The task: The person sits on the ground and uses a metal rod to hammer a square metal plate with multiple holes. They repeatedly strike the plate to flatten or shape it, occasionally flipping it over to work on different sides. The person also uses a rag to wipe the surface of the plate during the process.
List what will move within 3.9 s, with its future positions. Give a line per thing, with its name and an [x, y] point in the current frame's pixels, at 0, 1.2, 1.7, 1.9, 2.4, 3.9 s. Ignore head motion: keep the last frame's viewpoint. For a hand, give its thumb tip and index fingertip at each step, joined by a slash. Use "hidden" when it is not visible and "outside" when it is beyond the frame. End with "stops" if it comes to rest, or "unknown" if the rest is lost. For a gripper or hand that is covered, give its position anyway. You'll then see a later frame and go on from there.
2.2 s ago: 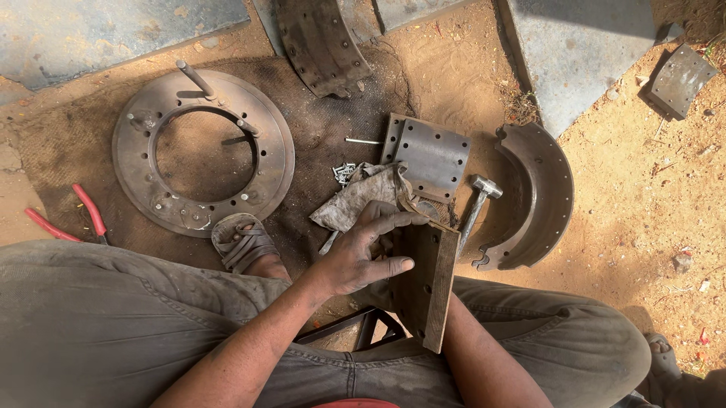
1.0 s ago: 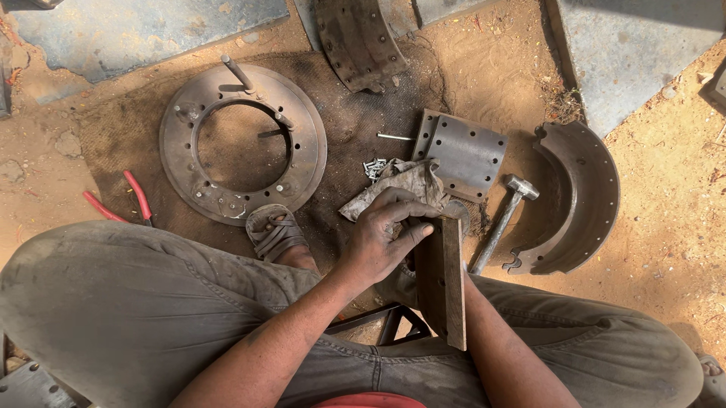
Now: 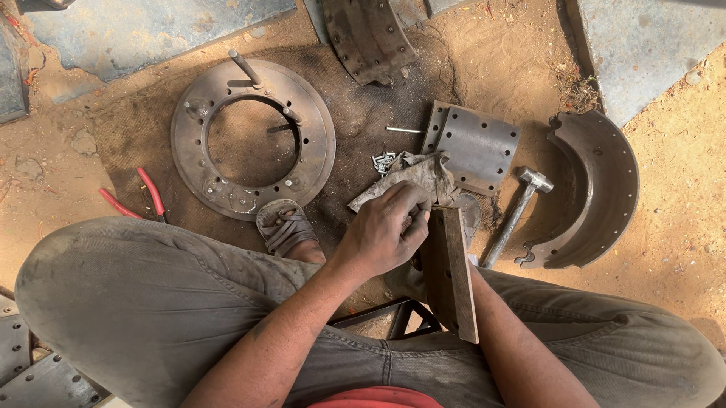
rusty square perforated plate: [450, 272] [445, 266] [438, 243] [438, 243] [428, 195] [422, 181]
left hand: [425, 215]/[424, 206] [426, 206]/[423, 202] [443, 237]/[430, 177] [441, 240]/[430, 176] [399, 180]/[411, 169] [352, 160]/[363, 178]
right hand: [436, 229]/[423, 230] [433, 224]/[421, 231] [445, 215]/[424, 220] [441, 216]/[422, 221] [477, 189]/[451, 188] [468, 198]/[471, 165]

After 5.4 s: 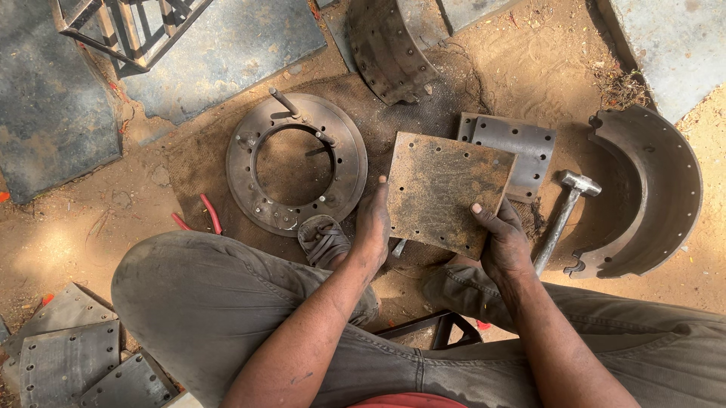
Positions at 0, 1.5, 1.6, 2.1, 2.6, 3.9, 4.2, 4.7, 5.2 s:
rusty square perforated plate: [448, 194] [471, 173] [465, 169] [460, 185] [453, 197] [453, 183] stops
left hand: [382, 182]/[383, 188] [404, 176]/[407, 176] [395, 164]/[397, 172] [392, 178]/[405, 169] [391, 163]/[401, 173] [382, 143]/[379, 179] [381, 144]/[380, 178] [381, 133]/[374, 168] [387, 134]/[394, 166]
right hand: [476, 208]/[478, 186] [526, 179]/[527, 172] [515, 180]/[524, 187] [497, 204]/[505, 199] [495, 223]/[490, 193] [471, 213]/[490, 186] [471, 219]/[491, 189] [470, 218]/[489, 183] [468, 216]/[493, 205]

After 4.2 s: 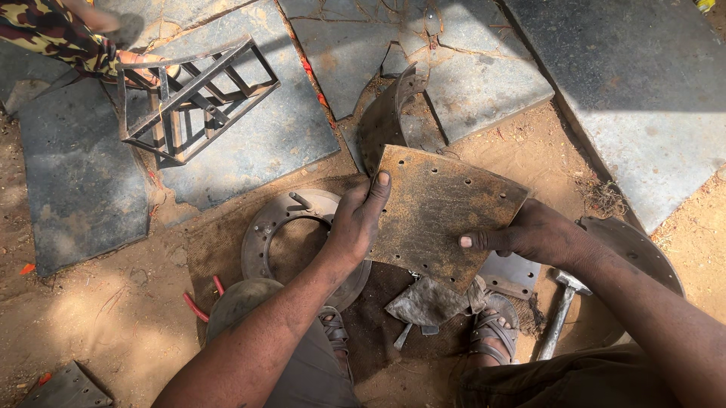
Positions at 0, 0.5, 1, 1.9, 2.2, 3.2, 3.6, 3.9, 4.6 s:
rusty square perforated plate: [442, 216] [441, 211] [439, 214] [449, 215] [449, 217] [487, 250] [444, 231] [467, 229] [453, 210]
left hand: [381, 176]/[383, 210] [383, 171]/[380, 206] [386, 169]/[395, 203] [313, 221]/[321, 212] [267, 202]/[275, 195] [232, 159]/[242, 152] [254, 173]/[262, 162] [260, 184]/[266, 171] [324, 245]/[334, 218]
right hand: [460, 244]/[480, 230] [459, 242]/[478, 224] [456, 239]/[483, 242] [469, 244]/[477, 224] [479, 238]/[488, 238] [518, 257]/[537, 270] [480, 238]/[501, 247] [503, 239]/[516, 251] [481, 227]/[488, 230]

